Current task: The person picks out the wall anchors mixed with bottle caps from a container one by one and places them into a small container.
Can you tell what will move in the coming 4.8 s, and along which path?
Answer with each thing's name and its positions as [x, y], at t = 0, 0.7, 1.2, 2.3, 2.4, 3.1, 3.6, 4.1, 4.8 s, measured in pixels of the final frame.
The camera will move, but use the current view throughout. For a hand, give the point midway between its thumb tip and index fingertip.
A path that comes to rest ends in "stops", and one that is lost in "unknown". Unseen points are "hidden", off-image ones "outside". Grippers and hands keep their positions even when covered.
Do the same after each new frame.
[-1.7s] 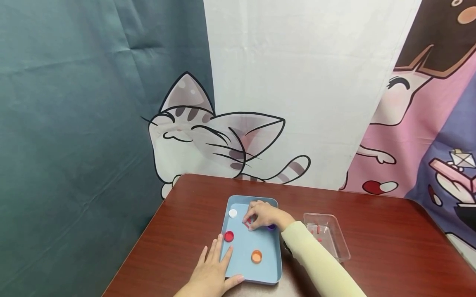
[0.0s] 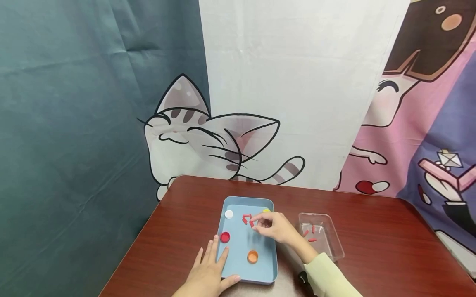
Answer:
red wall anchor: [252, 223] [265, 225] [277, 226] [311, 225] [313, 226] [327, 228] [329, 227] [317, 241] [317, 241]
right hand: [254, 227] [266, 229] [276, 230] [310, 229] [313, 229] [327, 233] [330, 231] [329, 227] [293, 216]

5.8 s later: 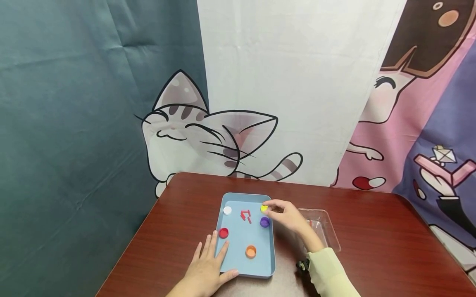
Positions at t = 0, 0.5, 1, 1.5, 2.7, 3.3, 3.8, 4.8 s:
red wall anchor: [249, 220] [249, 220] [249, 220] [249, 220] [250, 219] [250, 218] [254, 212] [272, 218]
right hand: [264, 211] [255, 212] [250, 217] [247, 221] [248, 223] [248, 220] [253, 216] [272, 221]

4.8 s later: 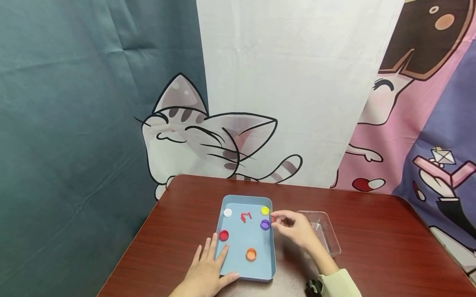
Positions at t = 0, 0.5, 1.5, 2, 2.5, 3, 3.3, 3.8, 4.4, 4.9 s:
red wall anchor: [272, 219] [289, 223] [322, 224] [329, 223] [321, 239] stops
right hand: [272, 223] [289, 227] [323, 228] [330, 226] [332, 224] [321, 220] [307, 217] [282, 215] [256, 212] [245, 216]

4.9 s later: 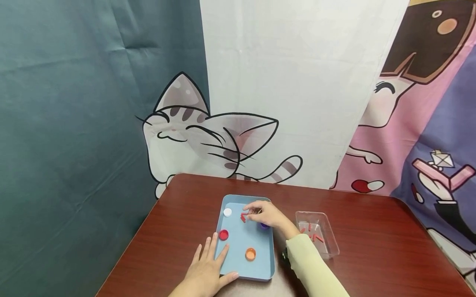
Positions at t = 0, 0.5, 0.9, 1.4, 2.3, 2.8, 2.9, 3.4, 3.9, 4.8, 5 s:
red wall anchor: [242, 216] [242, 216] [242, 216] [242, 216] [242, 217] [243, 216] [244, 216] [246, 212] [249, 211] [270, 218] [275, 220]
right hand: [245, 216] [243, 220] [242, 220] [243, 221] [244, 222] [245, 219] [245, 217] [245, 215] [248, 215] [269, 222] [275, 222]

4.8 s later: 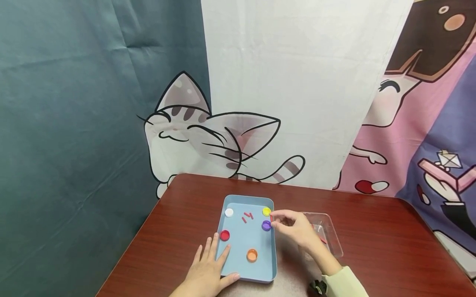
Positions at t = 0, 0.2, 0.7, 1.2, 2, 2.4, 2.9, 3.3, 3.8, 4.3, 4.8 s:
red wall anchor: [272, 219] [277, 220] [289, 221] [305, 222] [326, 221] [328, 218] [318, 234] stops
right hand: [271, 222] [277, 223] [289, 225] [306, 227] [326, 224] [329, 221] [329, 216] [311, 210] [288, 206] [266, 204] [254, 209]

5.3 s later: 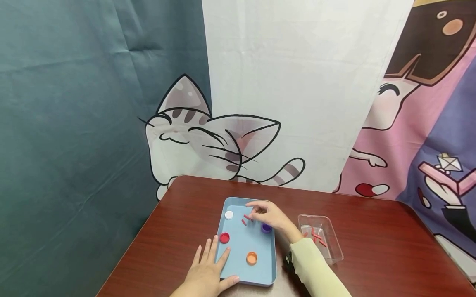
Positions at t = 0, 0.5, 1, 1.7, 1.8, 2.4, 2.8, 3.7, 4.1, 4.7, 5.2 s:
red wall anchor: [244, 222] [244, 222] [244, 222] [243, 222] [244, 222] [242, 221] [244, 216] [255, 214] [263, 214] [278, 216] [296, 219]
right hand: [247, 213] [243, 219] [242, 223] [243, 226] [242, 226] [243, 224] [244, 221] [254, 218] [263, 218] [278, 220] [295, 223]

